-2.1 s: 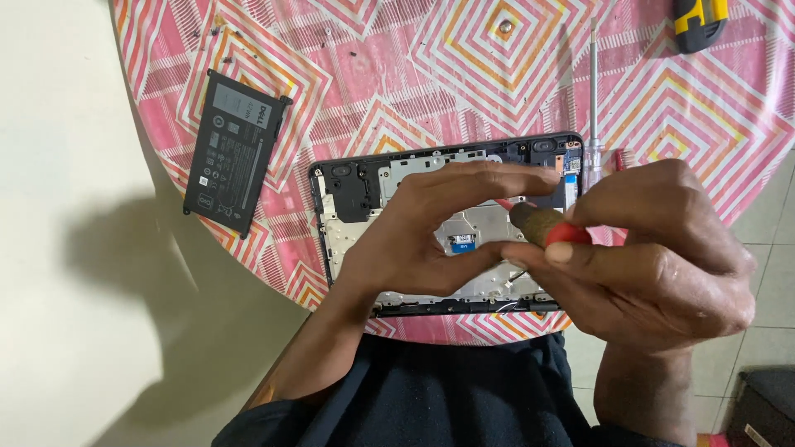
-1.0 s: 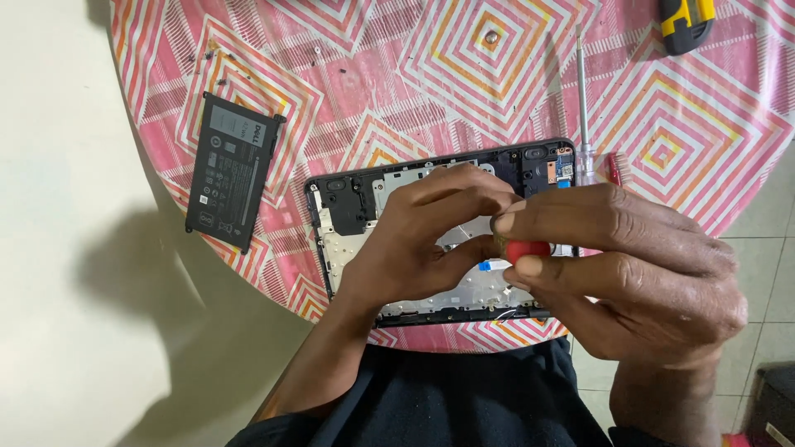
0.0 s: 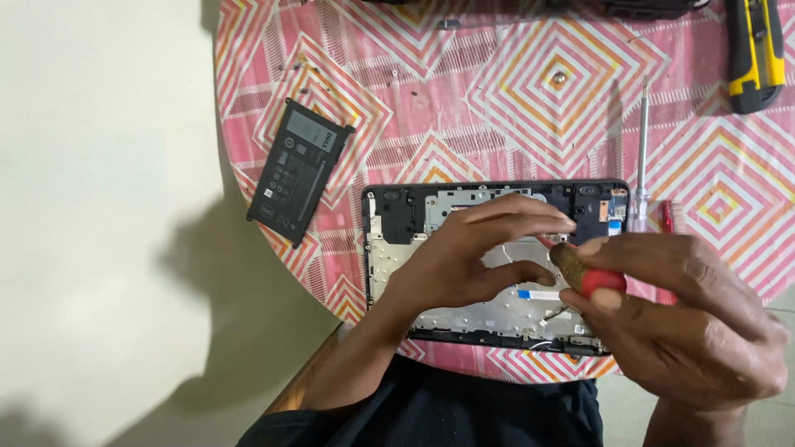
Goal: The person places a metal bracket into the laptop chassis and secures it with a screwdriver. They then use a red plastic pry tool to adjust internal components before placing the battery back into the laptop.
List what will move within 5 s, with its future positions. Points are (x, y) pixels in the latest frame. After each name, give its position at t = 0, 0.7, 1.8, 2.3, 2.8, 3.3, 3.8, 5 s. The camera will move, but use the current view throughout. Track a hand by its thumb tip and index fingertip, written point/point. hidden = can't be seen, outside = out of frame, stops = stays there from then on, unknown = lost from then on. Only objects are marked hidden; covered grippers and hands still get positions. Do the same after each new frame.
red screwdriver with brown grip: (575, 264) (599, 296) (580, 345) (555, 317) (552, 285) (547, 279) (556, 278) (565, 275)
left hand: (551, 278)/(570, 228) (392, 80)/(394, 71) (459, 259)/(460, 242) (467, 259)/(470, 244) (474, 250)/(491, 243) (487, 248)/(496, 233) (486, 243)/(493, 233) (431, 201)/(429, 200)
right hand: (569, 293)/(614, 306) (586, 317)/(640, 343) (697, 411)/(646, 365) (568, 366)/(638, 359) (560, 317)/(620, 313) (549, 302)/(595, 304) (566, 301)/(618, 301) (571, 293)/(637, 294)

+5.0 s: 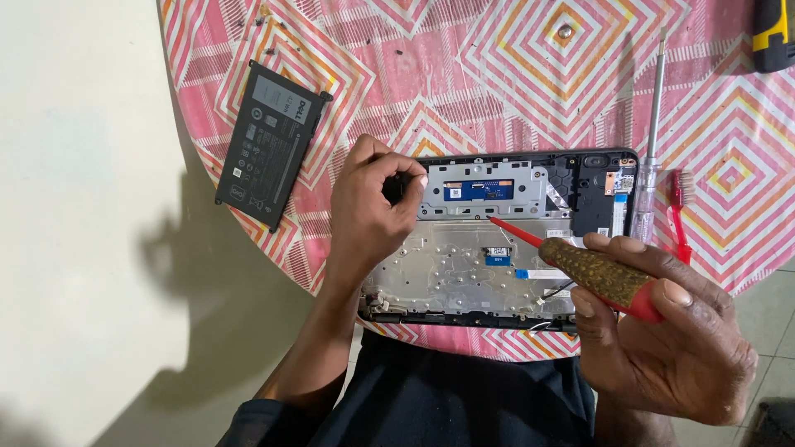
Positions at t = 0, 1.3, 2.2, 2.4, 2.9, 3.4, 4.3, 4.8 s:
red screwdriver with brown grip: (578, 264) (472, 206) (452, 212) (419, 208) (374, 207) (396, 208) (375, 205) (372, 204)
left hand: (421, 179)/(419, 178) (417, 186)/(407, 171) (413, 180)/(403, 164) (410, 182)/(403, 165) (407, 223)/(379, 179) (396, 228)/(399, 180) (392, 213)/(377, 166) (383, 199)/(386, 166)
right hand: (583, 283)/(665, 290) (476, 220)/(526, 216) (456, 221)/(493, 219) (425, 245)/(435, 207) (361, 226)/(378, 214) (354, 236)/(395, 214) (350, 247)/(373, 215) (344, 215)/(360, 226)

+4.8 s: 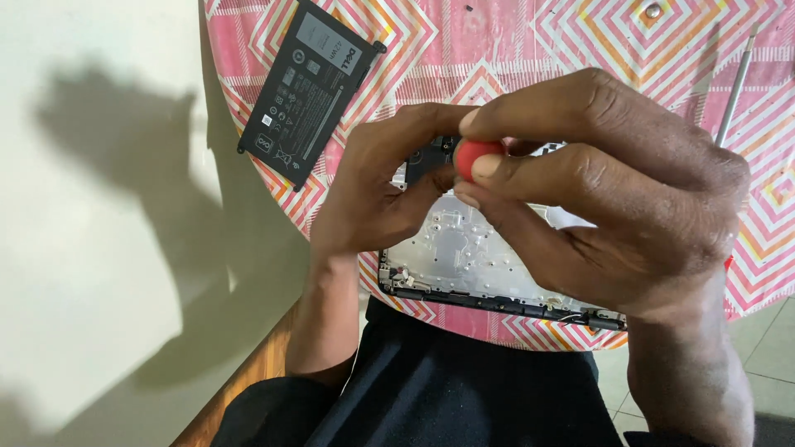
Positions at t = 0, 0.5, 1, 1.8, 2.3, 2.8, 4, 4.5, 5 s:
red screwdriver with brown grip: (475, 159) (475, 161) (481, 176) (724, 121) (786, 107) stops
left hand: (461, 161)/(478, 122) (468, 152)/(484, 133) (475, 171)/(492, 153) unknown
right hand: (456, 164)/(480, 178) (459, 166)/(476, 183) (460, 185)/(467, 202) unknown

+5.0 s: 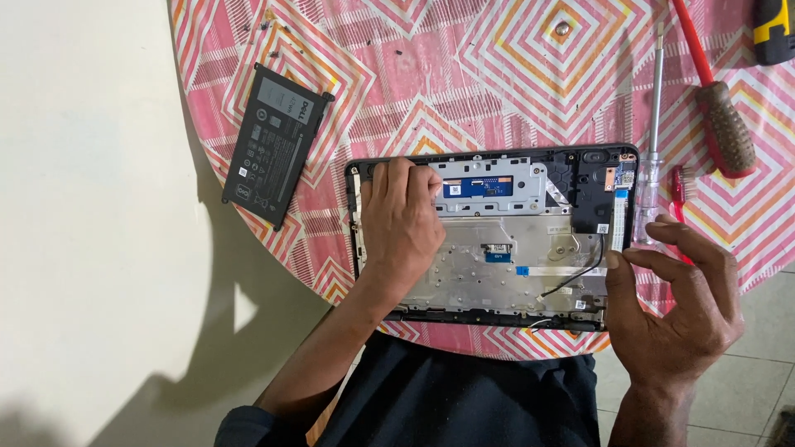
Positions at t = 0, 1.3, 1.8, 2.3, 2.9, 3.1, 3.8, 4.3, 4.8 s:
red toothbrush: (681, 217) (681, 217) (681, 217) (681, 217) (681, 217) (681, 217) (685, 247) (532, 276) (533, 268)
left hand: (418, 183)/(427, 192) (340, 367)/(347, 361) (339, 392)/(345, 380) (346, 364)/(348, 359) (336, 336)/(340, 312) (313, 306)/(311, 301) (336, 252)/(328, 228) (348, 252)/(338, 227) (353, 247)/(342, 225)

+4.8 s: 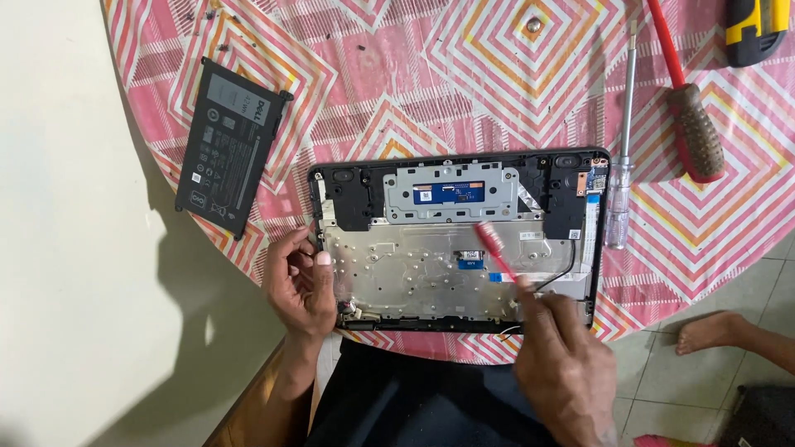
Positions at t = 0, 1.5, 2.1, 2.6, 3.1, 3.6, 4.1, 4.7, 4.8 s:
red toothbrush: (508, 271) (429, 312) (428, 294) (465, 285) (458, 316) (469, 346) (533, 349) (525, 395) (579, 376)
left hand: (319, 255)/(307, 230) (321, 252)/(308, 230) (329, 226)/(325, 209) (312, 224)/(306, 205) (310, 224)/(304, 204) (311, 223)/(305, 205) stops
right hand: (538, 316)/(518, 280) (475, 338)/(443, 315) (468, 322)/(446, 294) (487, 331)/(462, 307) (490, 356)/(465, 333) (502, 372)/(488, 354) (557, 383)/(542, 362) (557, 408)/(551, 396) (584, 393)/(586, 396)

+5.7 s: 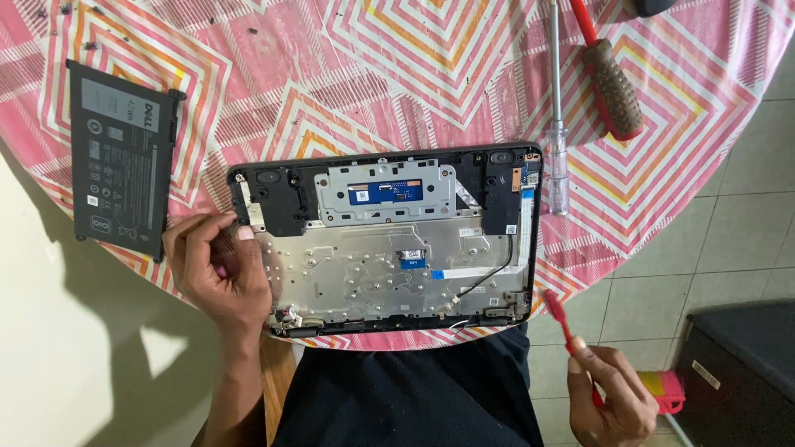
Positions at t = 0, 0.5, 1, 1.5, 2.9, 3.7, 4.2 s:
red toothbrush: (570, 343) (696, 130) (660, 89) hidden (661, 126) stops
black Dell laptop battery: (123, 160) (123, 160) (123, 160) (105, 154) (370, 227) (376, 216) (380, 213)
left hand: (239, 228)/(234, 215) (236, 228)/(234, 222) (234, 232)/(229, 223) (150, 220)/(91, 205) (358, 274)/(344, 213) (351, 259)/(354, 196) (355, 255)/(360, 195)
right hand: (575, 358)/(576, 342) (674, 174)/(702, 137) (666, 142)/(683, 118) (669, 134)/(642, 152) (447, 268)/(450, 234) (457, 261)/(453, 237) (461, 254)/(459, 252)

